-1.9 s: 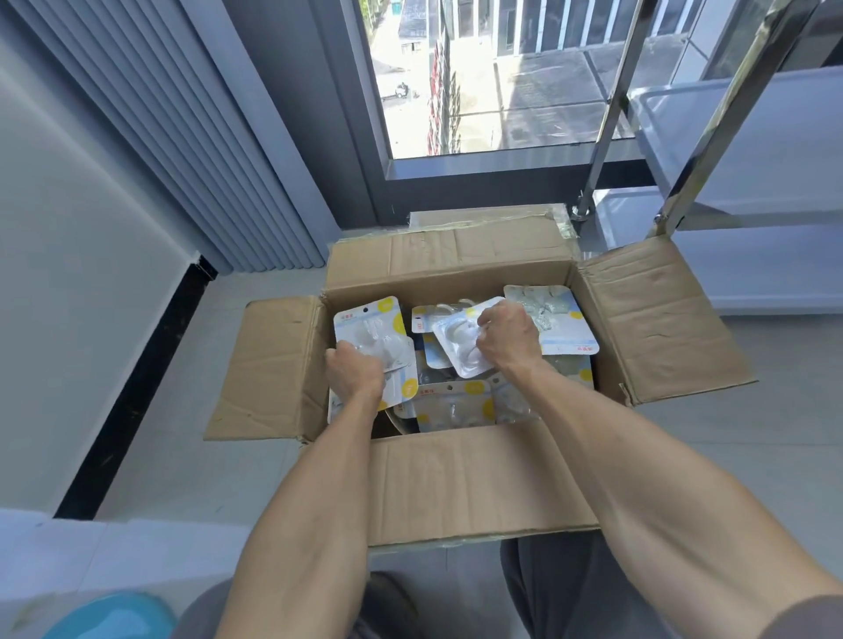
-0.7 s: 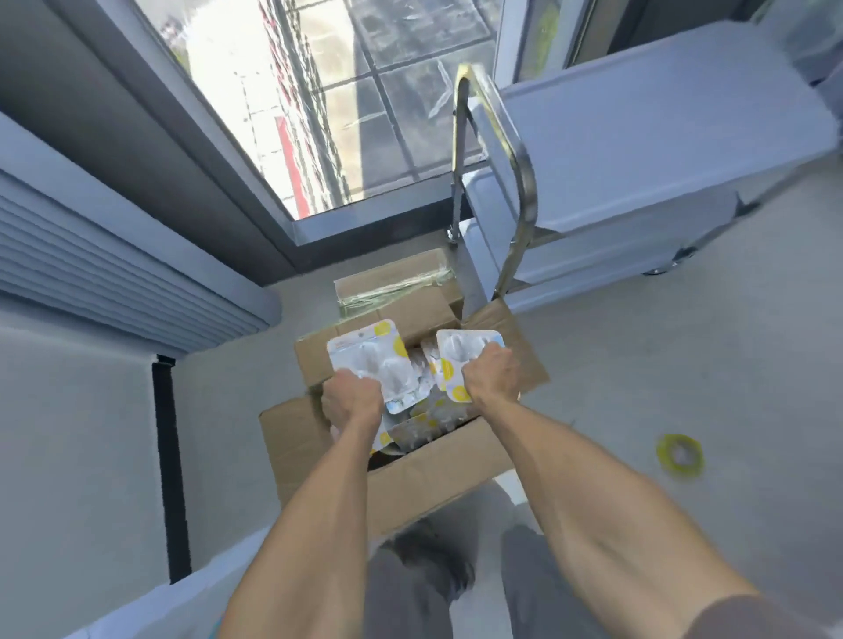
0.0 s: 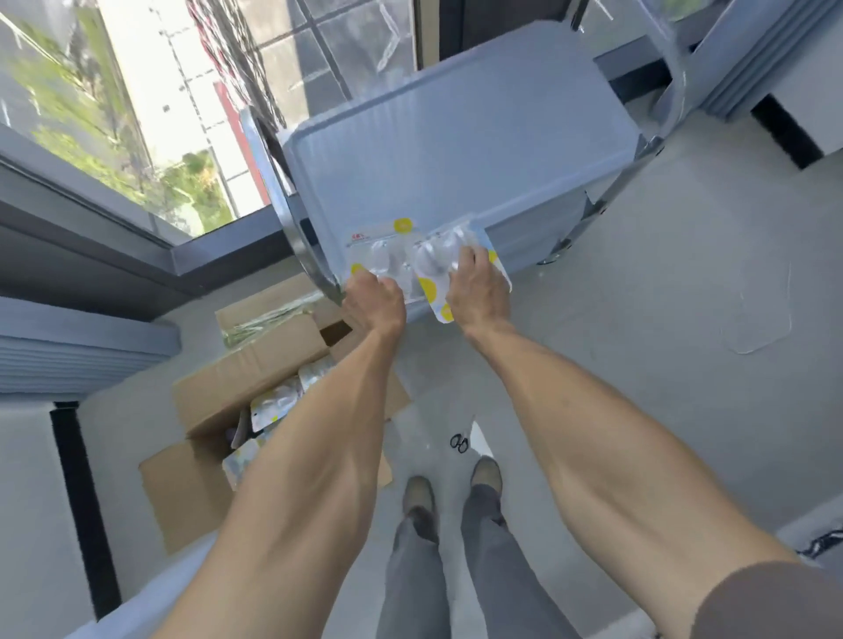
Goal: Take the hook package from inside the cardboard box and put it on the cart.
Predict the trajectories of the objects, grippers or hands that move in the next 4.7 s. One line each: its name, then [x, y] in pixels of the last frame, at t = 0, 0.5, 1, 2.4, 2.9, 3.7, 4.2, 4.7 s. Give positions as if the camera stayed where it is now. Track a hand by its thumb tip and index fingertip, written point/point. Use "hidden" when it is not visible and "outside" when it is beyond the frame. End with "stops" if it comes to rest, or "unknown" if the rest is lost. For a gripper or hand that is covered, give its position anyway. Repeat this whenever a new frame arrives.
white hook package: [383, 260] [340, 129] [334, 141] stops
white hook package: [458, 267] [430, 124] [394, 124] stops
white hook package: [279, 398] [279, 398] [279, 398] [279, 398] [279, 398] [279, 398] [276, 403] [287, 424]
left hand: [377, 279]/[375, 285] [328, 138]/[328, 148] [325, 147]/[322, 158] [101, 138]/[97, 120] [138, 395]/[137, 383] [250, 432]/[254, 424] [268, 395]/[263, 383] [267, 427]/[269, 426]
right hand: [463, 269]/[465, 255] [439, 114]/[449, 101] [401, 114]/[404, 104] [305, 106]/[309, 94] [162, 247]/[162, 237] [308, 389]/[309, 388] [310, 387]/[320, 377] [331, 388]/[335, 388]

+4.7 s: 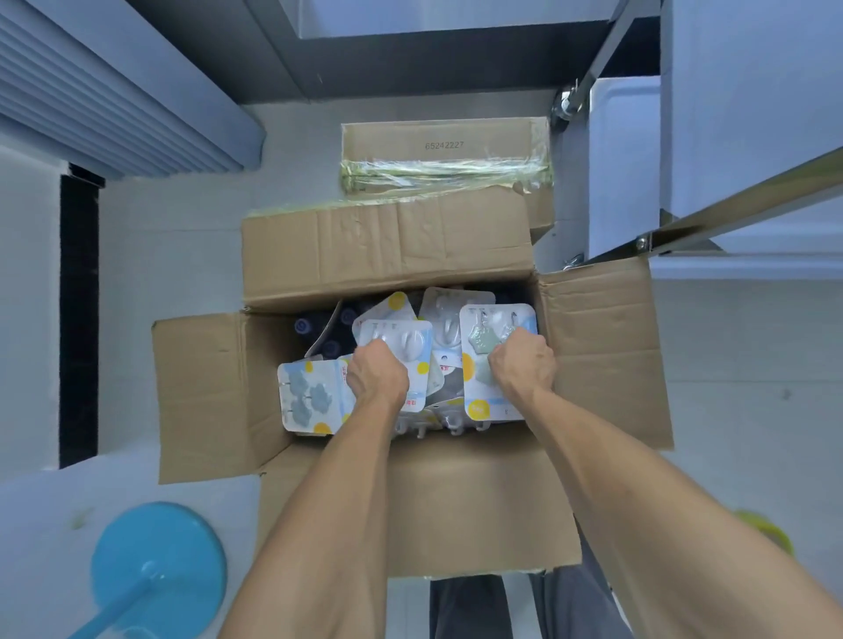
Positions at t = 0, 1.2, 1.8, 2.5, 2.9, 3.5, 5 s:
white hook package: [396, 362] hidden outside outside stops
green hook package: [499, 361] hidden outside hidden hidden hidden outside
green hook package: hidden hidden hidden [384, 350] [384, 350] [381, 344] outside
white hook package: hidden hidden hidden [457, 326] [457, 326] [450, 322] outside

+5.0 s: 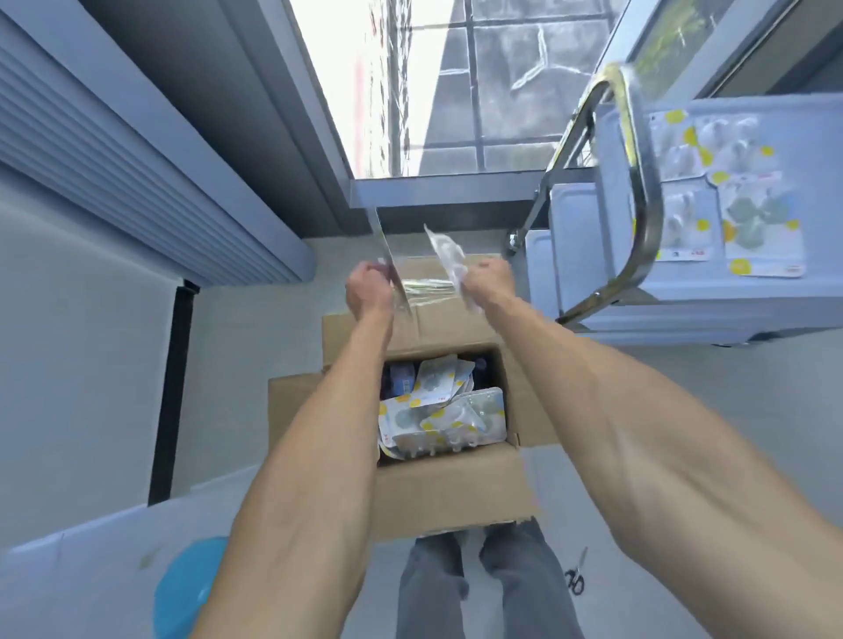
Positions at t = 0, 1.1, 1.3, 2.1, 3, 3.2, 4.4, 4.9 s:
green hook package: [386, 258] outside outside [671, 150] [668, 144] stops
white hook package: [450, 264] outside outside [769, 154] [749, 143] [744, 151] stops
left hand: [381, 284]/[396, 274] outside outside [712, 123]/[707, 139] [725, 109]/[706, 105] [728, 47]/[719, 36] [419, 385]/[424, 387] [434, 374]/[430, 378]
right hand: [466, 281]/[460, 285] outside outside [827, 124]/[821, 134] [792, 110]/[782, 104] [789, 92]/[774, 83] [460, 426]/[458, 430] [465, 424]/[467, 427]

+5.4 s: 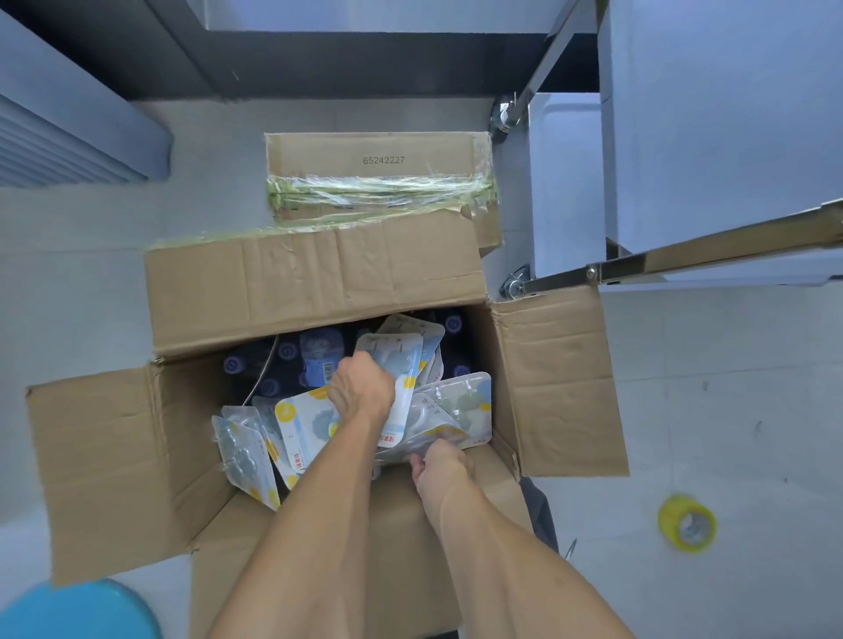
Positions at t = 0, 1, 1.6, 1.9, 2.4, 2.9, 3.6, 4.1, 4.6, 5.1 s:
blue hook package: [387, 383] hidden hidden hidden hidden hidden outside outside outside outside
white hook package: [411, 448] hidden hidden hidden hidden outside outside outside outside outside

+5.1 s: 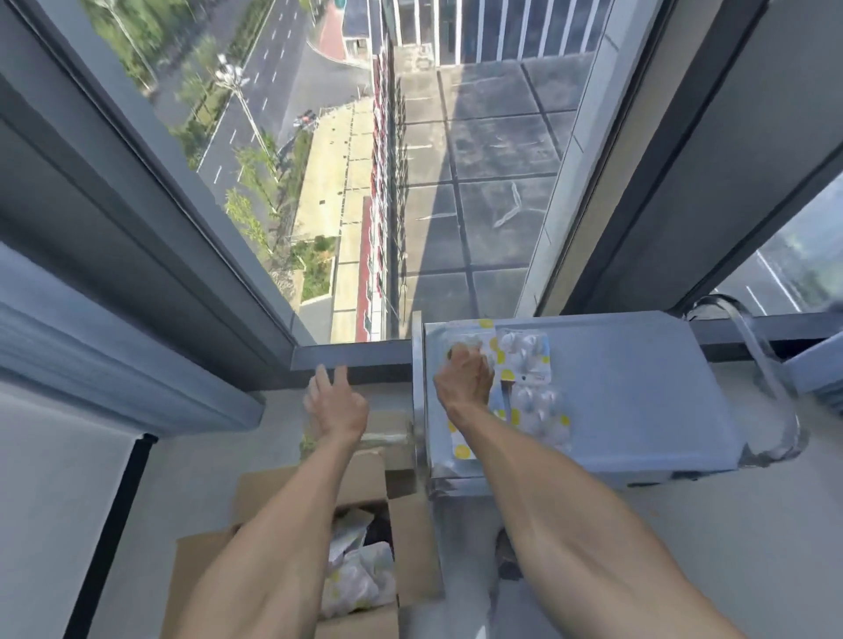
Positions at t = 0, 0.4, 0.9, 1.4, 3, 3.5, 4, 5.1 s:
blue hook package: hidden hidden [238, 571] [255, 588] [159, 489] [336, 521] [652, 580] [602, 428]
white hook package: hidden hidden [295, 582] [302, 593] [234, 469] [444, 564] outside [667, 440]
left hand: [347, 394]/[340, 370] [239, 526]/[243, 514] [248, 589]/[252, 593] [253, 590]/[249, 596] [141, 490]/[150, 489] unknown
right hand: [454, 369]/[451, 362] [337, 493]/[342, 484] [329, 577]/[328, 582] [302, 606]/[313, 607] [234, 481]/[231, 479] unknown

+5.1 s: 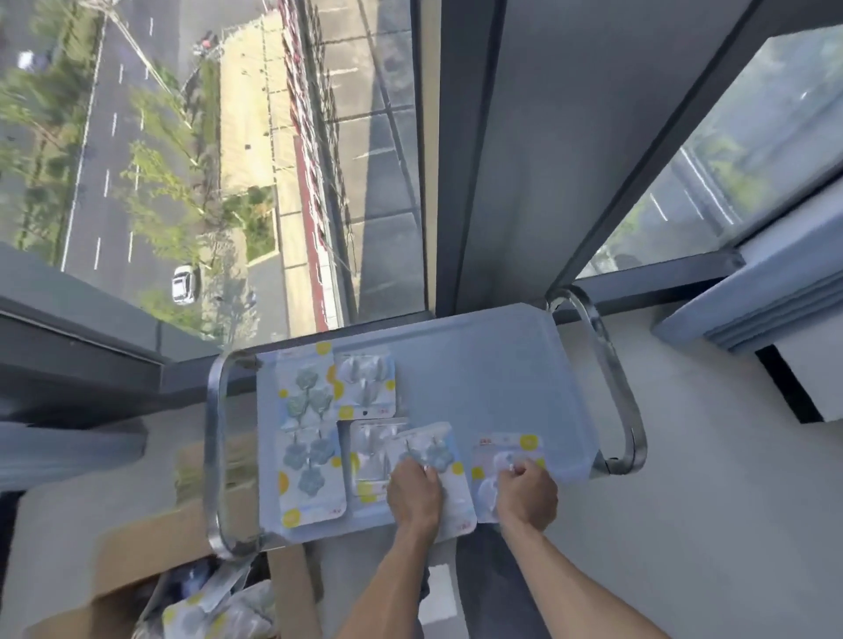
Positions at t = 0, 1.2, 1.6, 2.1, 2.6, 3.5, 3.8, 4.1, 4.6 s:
blue hook package: [432, 480] [448, 456] stops
white hook package: [508, 476] [513, 447] [508, 453] [508, 453] hidden hidden hidden hidden hidden
blue hook package: [227, 580] [227, 580] [227, 580] [227, 580] [227, 580] [229, 569] [240, 568] [221, 583] [128, 613]
white hook package: [225, 632] [225, 632] [225, 632] [225, 632] [225, 632] [234, 627] [240, 626] [229, 626] outside
left hand: [424, 467]/[427, 485] [410, 431]/[405, 427] [256, 510]/[250, 498] outside outside [207, 578]/[211, 579] [222, 568]/[225, 566] [202, 587]/[207, 585] [99, 623]/[107, 627]
right hand: [512, 476]/[509, 485] [494, 417]/[494, 418] [357, 478]/[356, 466] outside outside [233, 637]/outside [245, 638]/[258, 636] [241, 629]/[245, 634] [159, 636]/[163, 625]

